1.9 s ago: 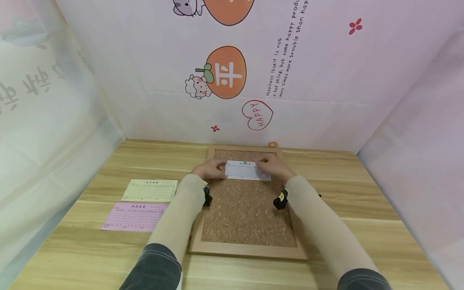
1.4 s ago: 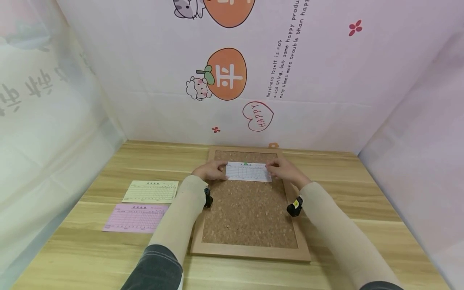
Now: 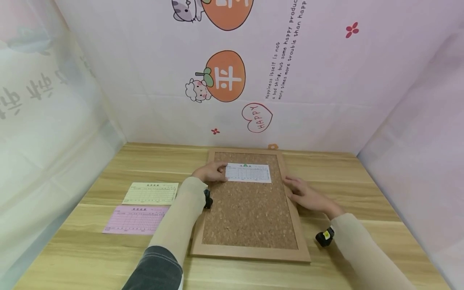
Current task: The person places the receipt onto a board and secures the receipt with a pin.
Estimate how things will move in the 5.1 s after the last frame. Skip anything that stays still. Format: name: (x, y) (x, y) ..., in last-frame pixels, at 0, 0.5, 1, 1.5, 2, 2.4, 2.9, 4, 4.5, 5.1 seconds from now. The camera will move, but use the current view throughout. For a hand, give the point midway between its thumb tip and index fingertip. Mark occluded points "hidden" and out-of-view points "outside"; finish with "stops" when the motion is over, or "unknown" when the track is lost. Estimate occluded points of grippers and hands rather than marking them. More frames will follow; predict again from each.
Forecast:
left hand: (233, 171) (233, 171) (232, 170) (218, 172) (196, 175) (177, 177) (159, 181) (143, 190) stops

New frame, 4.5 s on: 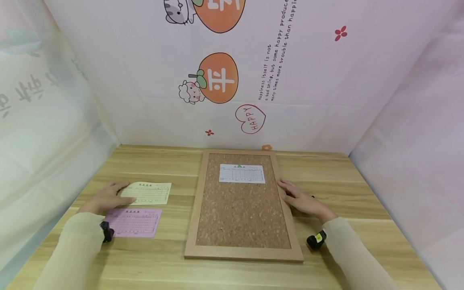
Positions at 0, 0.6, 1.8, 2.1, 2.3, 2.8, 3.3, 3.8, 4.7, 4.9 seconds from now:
yellow paper receipt: (145, 193) (146, 194) (146, 192) (147, 187) (148, 185) (148, 179) (150, 174) (158, 170) (177, 173) (182, 174)
left hand: (136, 192) (138, 192) (128, 182) (129, 178) (130, 175) (130, 169) (134, 166) (141, 165) (164, 167) (168, 168)

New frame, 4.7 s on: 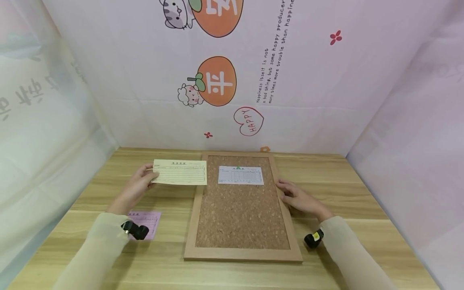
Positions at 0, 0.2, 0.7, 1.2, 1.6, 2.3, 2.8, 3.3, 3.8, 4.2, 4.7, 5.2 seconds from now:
yellow paper receipt: (179, 172) (184, 173) (197, 176) (209, 178) (218, 180) (227, 184) (232, 185) (235, 186) (237, 189) (238, 190) (240, 192) (240, 194)
left hand: (163, 170) (168, 170) (181, 172) (193, 175) (202, 177) (210, 179) (216, 181) (218, 181) (221, 185) (219, 187) (222, 190) (223, 192)
right hand: (283, 190) (282, 189) (282, 187) (280, 185) (274, 184) (267, 186) (261, 188) (262, 190) (264, 191) (265, 192) stops

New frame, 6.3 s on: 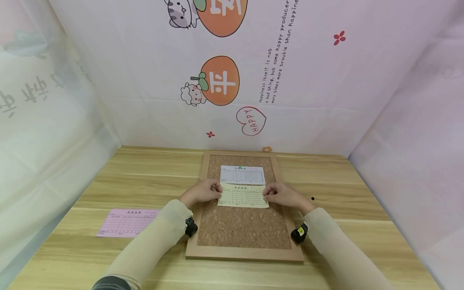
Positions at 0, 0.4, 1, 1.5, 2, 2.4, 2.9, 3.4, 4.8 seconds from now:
right hand: (269, 197) (269, 197) (269, 197) (268, 197) (268, 197) (270, 195) (277, 192) (291, 189) (318, 198)

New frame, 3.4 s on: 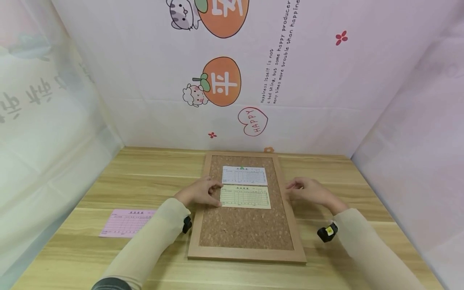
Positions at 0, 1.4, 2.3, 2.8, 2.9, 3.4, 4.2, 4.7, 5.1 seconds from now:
black push pin: (315, 199) (315, 199) (315, 200) (315, 199) (315, 199) (317, 198) (314, 196) (307, 192) (298, 190)
right hand: (293, 189) (321, 199) (320, 199) (320, 199) (320, 199) (323, 198) (319, 197) (312, 191) (303, 188)

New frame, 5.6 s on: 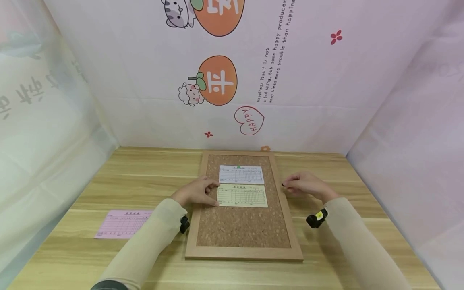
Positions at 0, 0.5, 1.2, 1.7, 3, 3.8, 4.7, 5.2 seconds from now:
black push pin: (283, 185) (271, 184) (254, 183) (244, 183) (238, 184) stops
right hand: (288, 184) (276, 183) (259, 182) (249, 181) (243, 184) stops

